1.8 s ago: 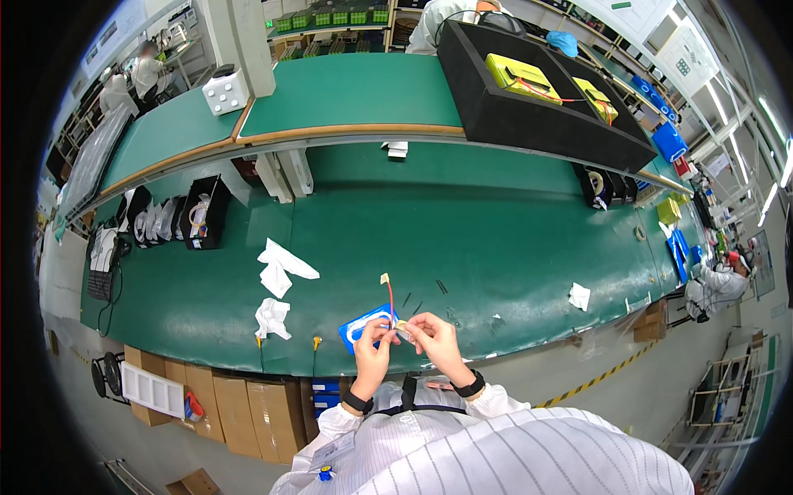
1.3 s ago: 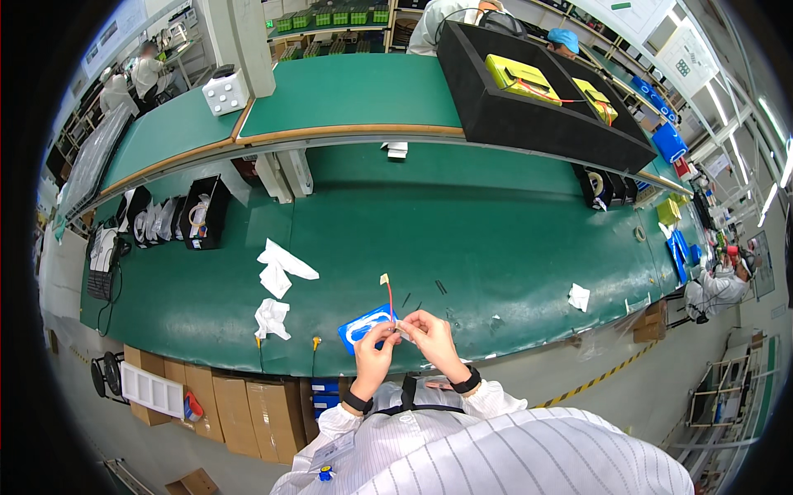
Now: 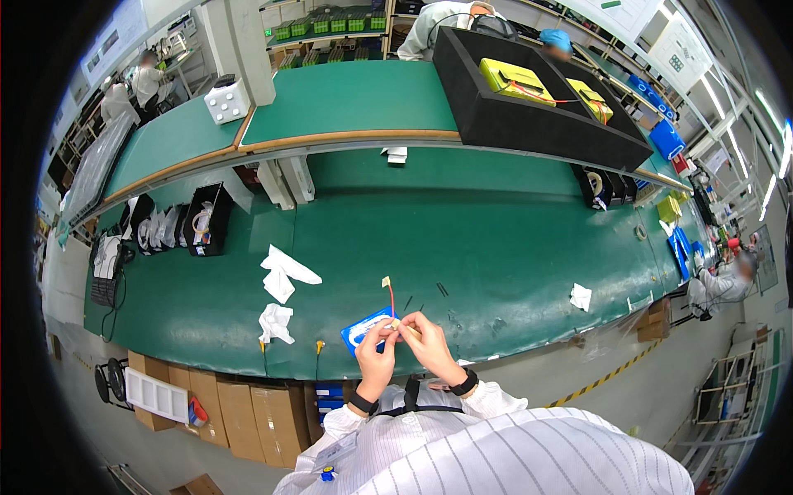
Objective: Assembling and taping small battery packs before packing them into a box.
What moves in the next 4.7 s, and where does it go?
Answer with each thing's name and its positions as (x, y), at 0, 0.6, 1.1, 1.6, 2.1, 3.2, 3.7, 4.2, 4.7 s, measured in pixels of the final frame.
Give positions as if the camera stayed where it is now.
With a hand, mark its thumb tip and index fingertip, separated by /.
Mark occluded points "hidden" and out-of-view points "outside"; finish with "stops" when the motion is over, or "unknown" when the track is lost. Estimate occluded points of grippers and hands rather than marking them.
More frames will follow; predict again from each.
right hand: (399, 327)/(404, 324) (395, 332)/(399, 323) (400, 332)/(398, 327) (399, 333)/(399, 327) (400, 333)/(397, 312) (410, 340)/(413, 337) (407, 343)/(417, 340) (404, 345)/(413, 342) (403, 347)/(408, 337)

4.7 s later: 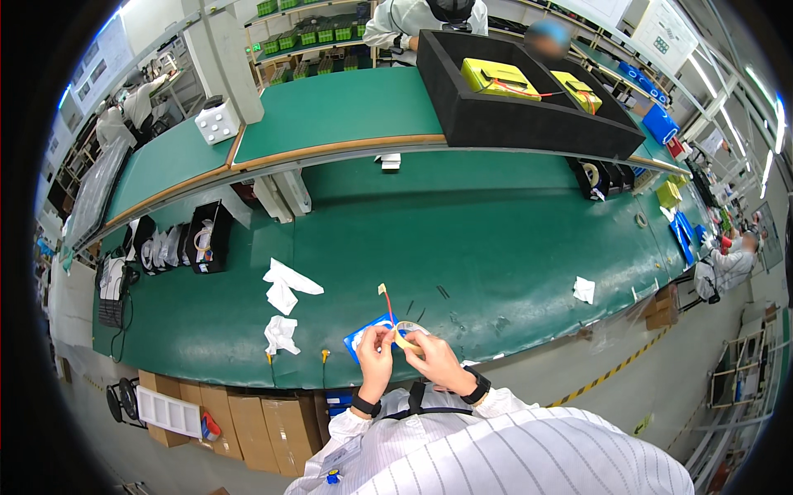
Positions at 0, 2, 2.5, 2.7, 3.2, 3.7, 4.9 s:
roll of pale yellow tape: (411, 337) (403, 319) (402, 316) (406, 319) (424, 346) (420, 340) (415, 329)
left hand: (389, 332)/(388, 333) (399, 343)/(395, 336) (401, 339)/(399, 335) (402, 340)/(399, 335) (389, 334)/(387, 332) (386, 332)/(389, 328) (402, 339)/(405, 338)
right hand: (405, 351)/(409, 341) (412, 336)/(414, 310) (411, 340)/(412, 320) (412, 340)/(415, 325) (422, 355)/(428, 348) (413, 352)/(427, 346) (409, 341)/(408, 332)

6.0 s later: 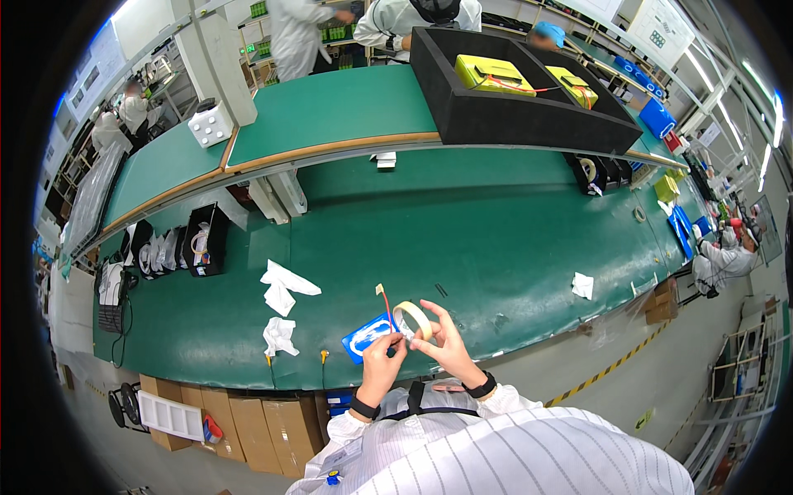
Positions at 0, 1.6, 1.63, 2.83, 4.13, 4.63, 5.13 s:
roll of pale yellow tape: (413, 323) (412, 334) (412, 333) (403, 315) (418, 341) (418, 336) (412, 332)
left hand: (403, 341)/(400, 336) (388, 335)/(393, 335) (388, 335)/(393, 335) (401, 343)/(403, 343) (400, 342)/(398, 339) stops
right hand: (414, 343)/(423, 303) (403, 332)/(403, 327) (403, 332)/(403, 326) (414, 329)/(416, 297) (408, 332)/(410, 335) (407, 331)/(405, 330) (402, 336)/(400, 332)

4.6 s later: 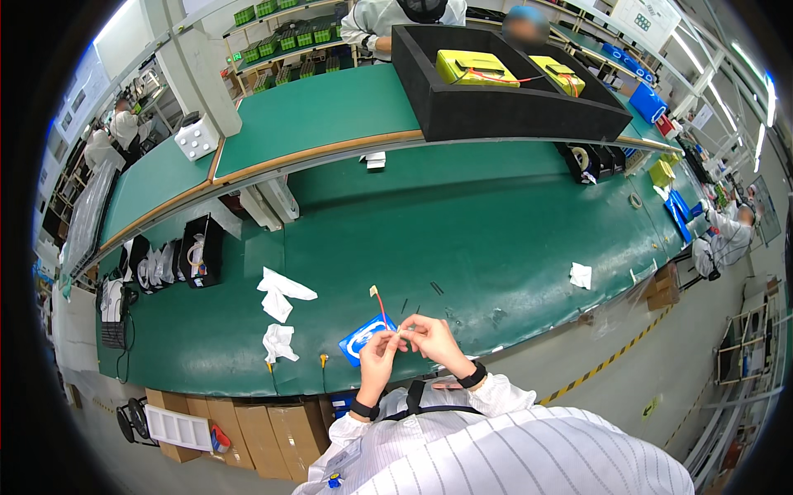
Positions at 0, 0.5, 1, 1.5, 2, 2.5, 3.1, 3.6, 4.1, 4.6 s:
blue battery pack with red lead: (365, 338) (365, 338) (365, 338) (365, 338) (365, 338) (365, 338) (365, 338) (377, 335) (384, 336) (376, 340)
roll of pale yellow tape: (413, 335) (406, 332) (405, 332) (392, 334) (405, 336) (429, 317) (482, 321) stops
left hand: (397, 338)/(399, 335) (392, 338)/(392, 334) (395, 340)/(393, 336) (381, 339)/(379, 340) (386, 337)/(383, 335) (374, 333)/(370, 329) (358, 338)/(354, 332) (381, 361)/(359, 324) (384, 365)/(366, 334) (387, 369)/(368, 339)
right hand: (403, 331)/(401, 330) (398, 336)/(396, 332) (400, 338)/(397, 322) (387, 337)/(385, 326) (395, 333)/(397, 329) (425, 316)/(426, 312) (465, 331)/(473, 313) (441, 330)/(447, 314) (419, 345)/(412, 322) (392, 357)/(375, 333)

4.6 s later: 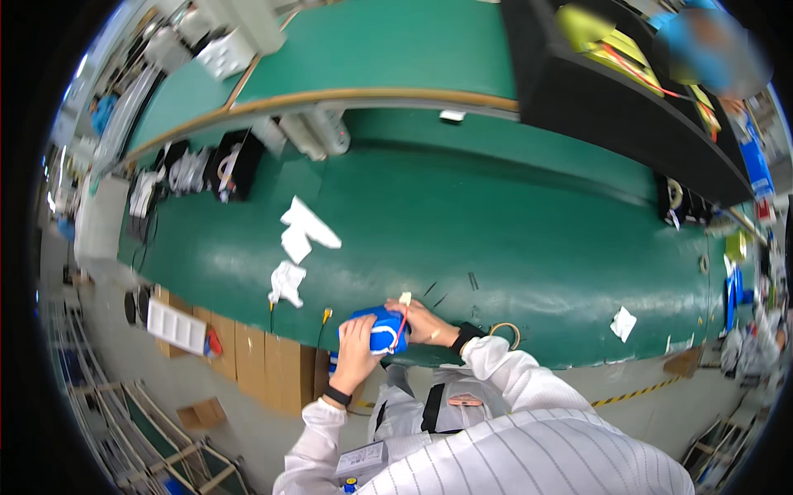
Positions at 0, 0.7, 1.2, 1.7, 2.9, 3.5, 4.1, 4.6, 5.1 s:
blue battery pack with red lead: (379, 332) (333, 451) (328, 427) (324, 398) (336, 391) (339, 388) (343, 388) stops
left hand: (386, 352)/(376, 318) (364, 455)/(341, 432) (359, 426)/(357, 427) (371, 392)/(376, 390) (366, 401)/(370, 397) stops
right hand: (397, 339)/(388, 309) (373, 443)/(348, 423) (351, 422)/(340, 398) (342, 396)/(340, 374) (351, 390)/(345, 375) (355, 390)/(349, 374) (357, 390)/(350, 376) (360, 394)/(352, 377) (358, 387)/(350, 369)

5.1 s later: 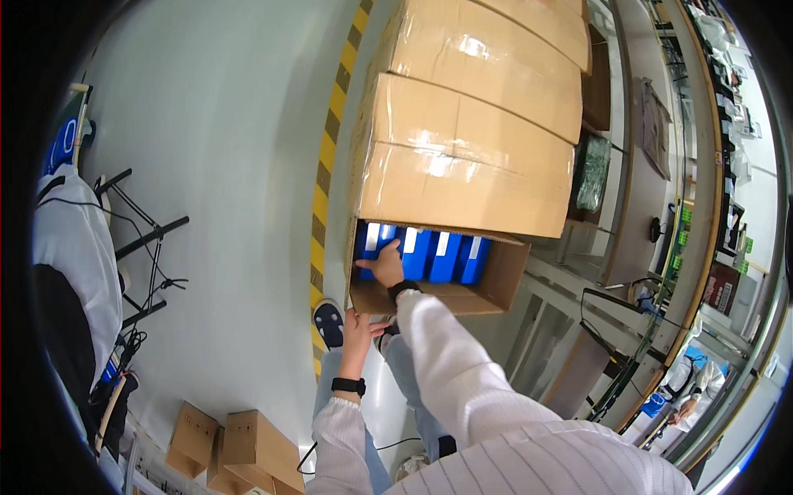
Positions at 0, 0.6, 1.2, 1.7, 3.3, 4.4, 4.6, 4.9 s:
white foam tray with compartments: outside outside outside outside outside outside hidden (665, 243)
left hand: (364, 311)/(366, 307) (359, 313)/(362, 310) (361, 307)/(360, 308) (351, 308)/(349, 310) (255, 356)/(257, 352) (195, 356)/(205, 353) (184, 347)/(188, 336) (226, 353)/(136, 279)
right hand: (357, 263)/(390, 244) (349, 263)/(376, 253) (355, 263)/(379, 258) (370, 262)/(392, 254) (530, 175)/(528, 174) outside (641, 28)/(646, 24) (634, 378)/(634, 362)

